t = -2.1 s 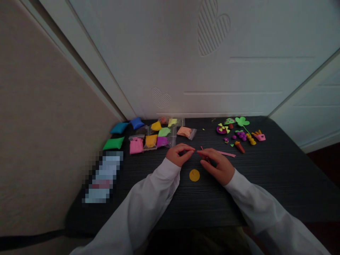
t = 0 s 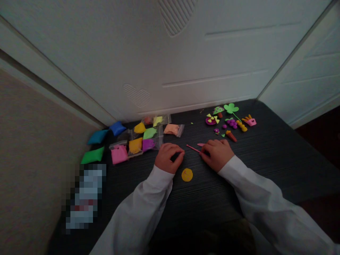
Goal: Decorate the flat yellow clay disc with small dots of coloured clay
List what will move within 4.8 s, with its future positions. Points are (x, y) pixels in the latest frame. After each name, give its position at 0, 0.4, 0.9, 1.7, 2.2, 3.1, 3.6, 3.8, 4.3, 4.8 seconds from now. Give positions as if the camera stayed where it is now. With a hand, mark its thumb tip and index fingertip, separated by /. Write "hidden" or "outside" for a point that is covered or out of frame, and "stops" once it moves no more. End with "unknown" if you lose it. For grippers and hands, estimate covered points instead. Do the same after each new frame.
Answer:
left hand: (183, 154)/(183, 152) (185, 155)/(185, 153) (189, 158)/(189, 156) (183, 155)/(185, 149) (179, 154)/(181, 152) stops
right hand: (200, 153)/(203, 152) (199, 151)/(197, 148) (193, 162)/(190, 154) (199, 159)/(198, 156) (203, 166)/(201, 162) (203, 163)/(200, 160) (198, 168)/(200, 165) (197, 168)/(199, 166) (213, 149)/(211, 151) (221, 143)/(213, 146)

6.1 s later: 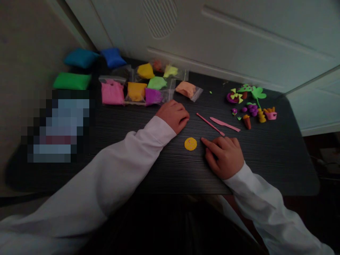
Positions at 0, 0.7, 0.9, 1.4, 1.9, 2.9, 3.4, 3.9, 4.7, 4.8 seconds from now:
right hand: (208, 151)/(202, 139) (209, 148)/(207, 136) (211, 148)/(208, 136) (214, 145)/(213, 139) (209, 136)/(211, 135) (212, 136)/(212, 134) (207, 137)/(207, 135) stops

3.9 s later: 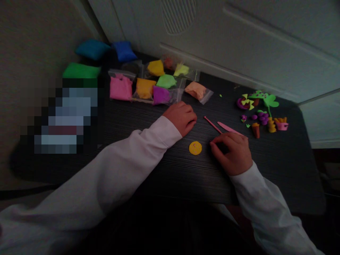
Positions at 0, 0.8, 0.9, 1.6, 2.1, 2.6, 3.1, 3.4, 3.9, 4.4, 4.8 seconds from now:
right hand: (213, 145)/(214, 144) (214, 145)/(215, 143) (214, 145)/(215, 141) (215, 146)/(215, 145) (213, 147)/(213, 147) (221, 154)/(215, 147) (215, 156)/(211, 148) (215, 157)/(210, 148) (218, 154)/(215, 144) (215, 150)/(215, 145) (213, 146)/(215, 146)

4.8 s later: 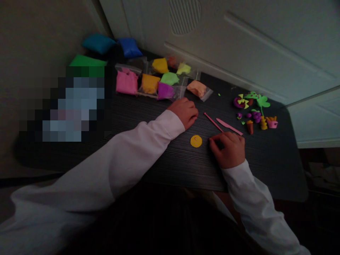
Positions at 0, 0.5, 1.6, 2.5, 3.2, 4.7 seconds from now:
right hand: (212, 140)/(213, 140) (211, 143)/(212, 143) (209, 155)/(210, 140) (207, 156)/(211, 140) (208, 155)/(214, 138) (211, 154)/(214, 137)

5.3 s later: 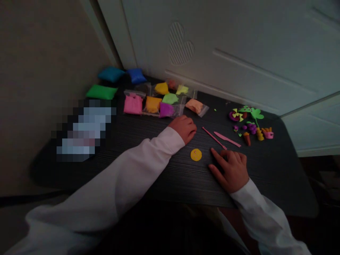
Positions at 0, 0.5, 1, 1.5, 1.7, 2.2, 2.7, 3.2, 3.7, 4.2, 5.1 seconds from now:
left hand: (196, 132)/(195, 132) (194, 132)/(194, 132) (191, 131)/(192, 131) (191, 130)/(195, 129) (193, 130)/(197, 130) (195, 131)/(196, 130) (197, 132)/(199, 131) (198, 132)/(202, 129) (198, 132)/(201, 129) (198, 130)/(202, 125) (197, 128)/(201, 123)
right hand: (212, 167)/(212, 150) (225, 155)/(223, 148) (234, 153)/(231, 148) (234, 153)/(231, 148) (232, 153)/(229, 149) (231, 155)/(229, 149) (215, 161)/(210, 147) (216, 165)/(211, 150) (214, 167)/(210, 151) (214, 167)/(210, 151) (216, 163)/(214, 149)

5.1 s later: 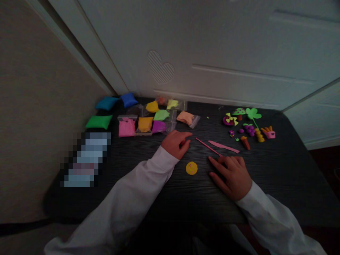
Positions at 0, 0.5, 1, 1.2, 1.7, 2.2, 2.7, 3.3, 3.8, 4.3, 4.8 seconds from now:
left hand: (189, 141)/(192, 135) (188, 141)/(192, 135) (188, 141)/(193, 135) (188, 140)/(192, 135) (188, 141)/(193, 132) (188, 142)/(192, 134) (187, 141)/(193, 134) (189, 143)/(194, 136) (190, 143)/(193, 137) (192, 145)/(192, 143) (194, 148)/(190, 145)
right hand: (214, 175)/(210, 159) (214, 175)/(208, 163) (214, 175)/(208, 161) (214, 175)/(208, 162) (213, 174)/(208, 159) (213, 175)/(207, 160) (217, 174)/(212, 158) (212, 179)/(205, 164) stops

